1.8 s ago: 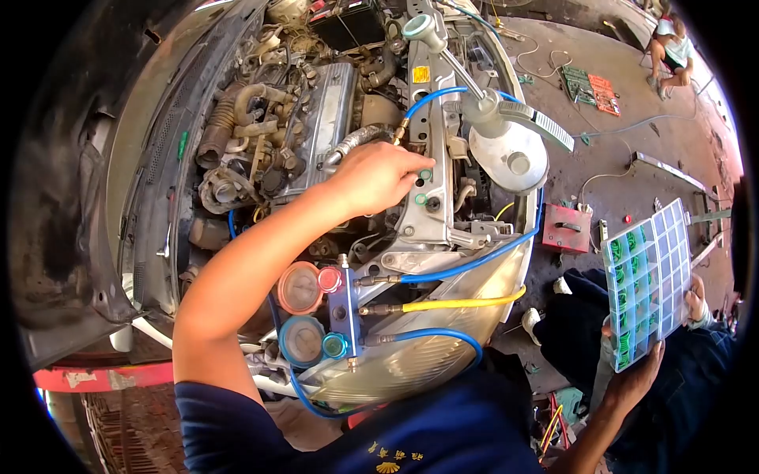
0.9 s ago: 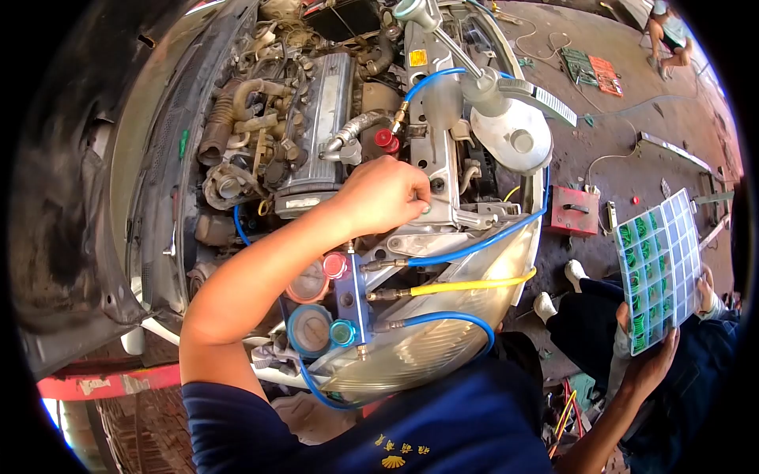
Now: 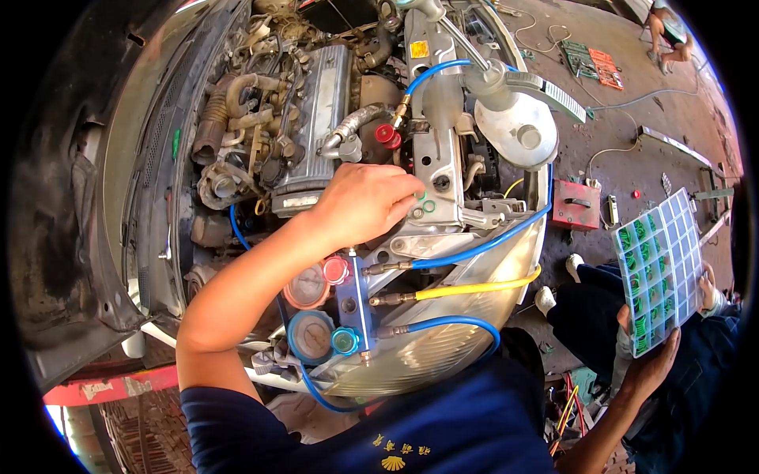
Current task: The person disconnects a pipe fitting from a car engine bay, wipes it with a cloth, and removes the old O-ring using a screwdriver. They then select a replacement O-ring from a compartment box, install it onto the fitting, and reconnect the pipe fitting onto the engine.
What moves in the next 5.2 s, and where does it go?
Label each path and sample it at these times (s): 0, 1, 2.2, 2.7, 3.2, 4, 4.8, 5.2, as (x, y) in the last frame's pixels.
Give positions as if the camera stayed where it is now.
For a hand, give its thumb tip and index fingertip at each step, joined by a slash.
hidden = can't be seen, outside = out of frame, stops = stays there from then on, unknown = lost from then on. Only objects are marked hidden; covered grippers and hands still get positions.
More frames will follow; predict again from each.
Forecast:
clear compartment box of O-rings: (659, 273) (656, 275) (608, 281) stops
green O-ring: (420, 197) (424, 210) (422, 208) (420, 209) (412, 200) (443, 218) hidden hidden
left hand: (410, 204)/(415, 194) (413, 213)/(422, 202) (405, 213)/(421, 200) (400, 218)/(414, 206) (385, 199)/(392, 188) (424, 223)/(431, 207) (414, 213)/(412, 203) (533, 385)/(545, 374)
right hand: (676, 335)/(674, 318) (677, 332)/(670, 309) (453, 255)/(444, 222) (451, 250)/(445, 211) (490, 273)/(498, 254) (548, 351)/(561, 334) (553, 383)/(564, 368) (550, 402)/(562, 384)

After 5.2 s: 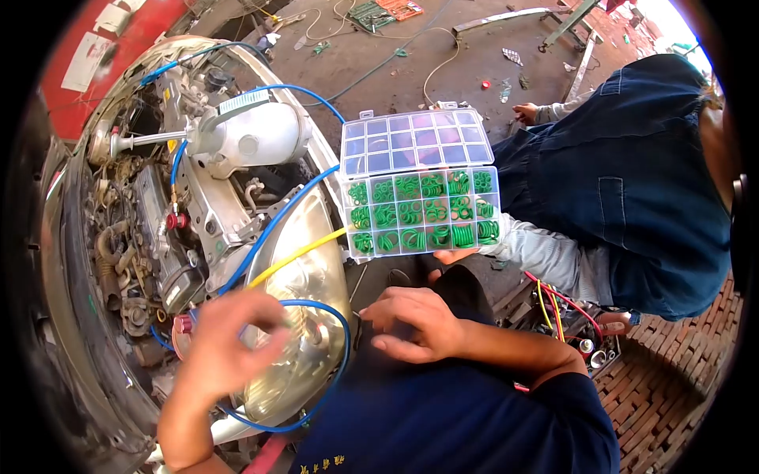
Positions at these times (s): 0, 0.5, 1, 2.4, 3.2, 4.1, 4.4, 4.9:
green O-ring: hidden (397, 361) (525, 231) (476, 218) hidden hidden hidden hidden
left hand: (285, 332)/(280, 318) (389, 369)/(388, 361) (385, 350)/(379, 339) (382, 337)/(373, 326) (360, 362)/(346, 355) (357, 356)/(348, 349) (360, 357)/(351, 349) (360, 353)/(353, 343)
right hand: (377, 336)/(367, 314) (400, 365)/(402, 353) (524, 236)/(534, 226) (487, 222)/(491, 217) (389, 228)/(388, 227) (460, 221)/(448, 208) (456, 231)/(455, 216) (455, 246)/(455, 233)

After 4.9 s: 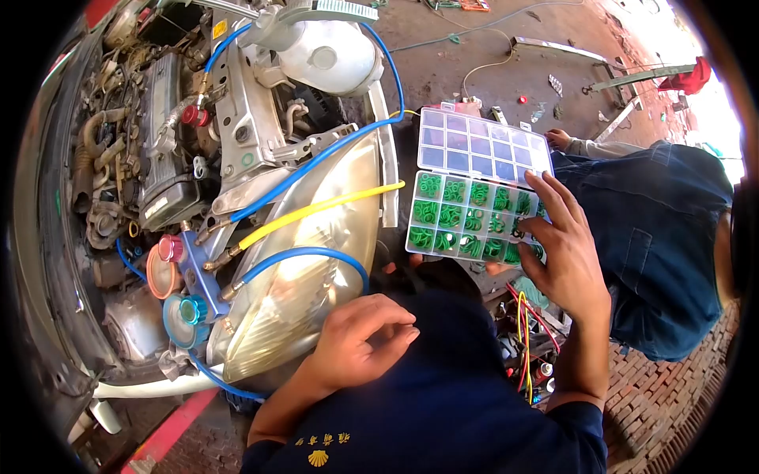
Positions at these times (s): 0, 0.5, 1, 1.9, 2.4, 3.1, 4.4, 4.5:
left hand: (411, 332)/(410, 320) (416, 329)/(411, 318) (421, 314)/(419, 304) (455, 312)/(451, 302) (457, 315)/(456, 306) (544, 262)/(545, 247) (546, 240)/(538, 231) (563, 213)/(552, 200)
right hand: (530, 246)/(535, 235) (533, 246)/(537, 237) (538, 242)/(540, 221) (547, 258)/(547, 237) (547, 261)/(547, 240) (571, 259)/(583, 242) (578, 259)/(586, 243) (588, 256)/(593, 242)

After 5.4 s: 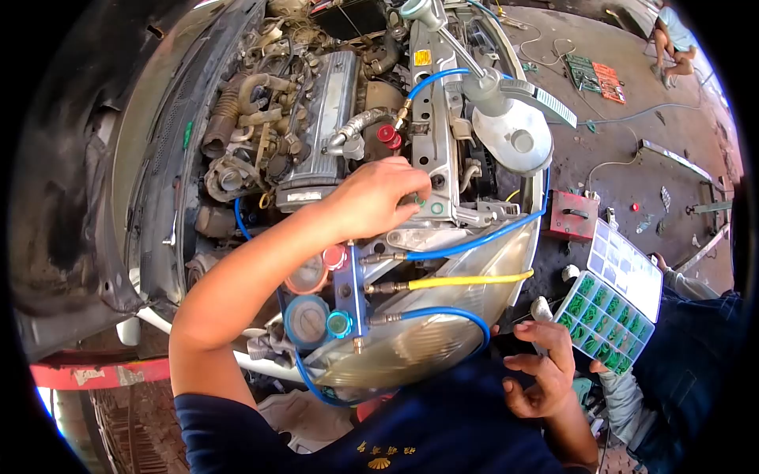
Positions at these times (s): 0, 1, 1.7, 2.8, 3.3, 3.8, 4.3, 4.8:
left hand: (413, 210)/(419, 196) (419, 196)/(418, 188) (620, 327)/(623, 319) (606, 346)/(608, 336) (413, 209)/(408, 196) (409, 205)/(417, 191) (409, 205)/(423, 196) (395, 191)/(405, 181)
right hand: (504, 380)/(512, 362) (523, 411)/(539, 398) unknown

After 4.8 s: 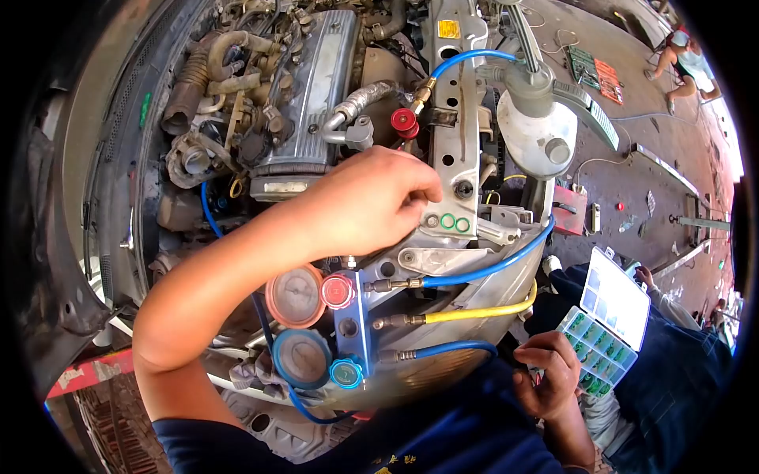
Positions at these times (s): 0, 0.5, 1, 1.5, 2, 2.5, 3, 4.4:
green O-ring: (447, 220) (451, 222) (500, 219) (388, 170) (374, 117) (380, 92) hidden (376, 91)
silver pipe fitting with hose: (359, 134) (359, 134) (359, 120) (358, 107) (358, 93) (381, 71) (381, 81) (379, 85)
left hand: (417, 205)/(430, 192) (439, 223)/(433, 209) (475, 220)/(471, 191) (356, 192)/(362, 130) (341, 106)/(354, 70) (370, 89)/(382, 49) (370, 97)/(390, 55) (361, 94)/(378, 63)
right hand: (513, 371)/(519, 353) (509, 375)/(516, 357) (552, 384)/(574, 352) (400, 162)/(403, 154) (382, 116)/(384, 121) (392, 89)/(398, 94) (396, 98)/(403, 92) (391, 88)/(397, 78)

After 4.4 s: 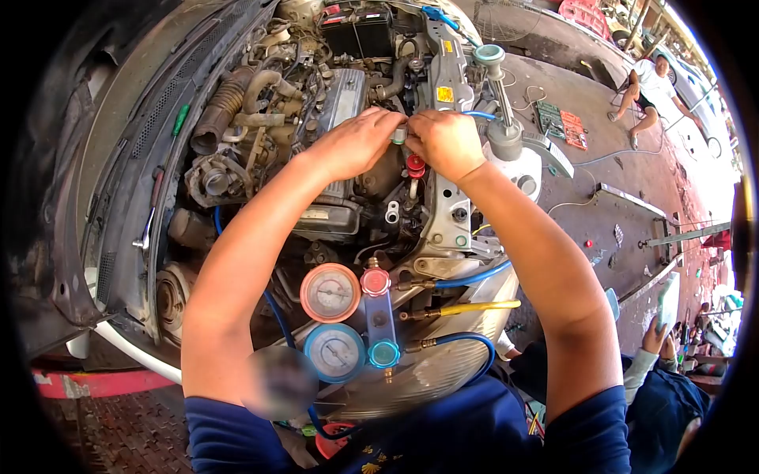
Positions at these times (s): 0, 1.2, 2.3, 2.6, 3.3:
silver pipe fitting with hose: (398, 134) (406, 143) (399, 213) (400, 213) hidden
left hand: (387, 139)/(402, 117) (405, 144)/(412, 130) (387, 224)/(406, 199) (401, 204)/(402, 198) (410, 195)/(394, 200)
right hand: (409, 137)/(414, 130) (414, 158)/(406, 152) (541, 268)/(526, 265) (540, 271)/(528, 267) (544, 280)/(532, 279)

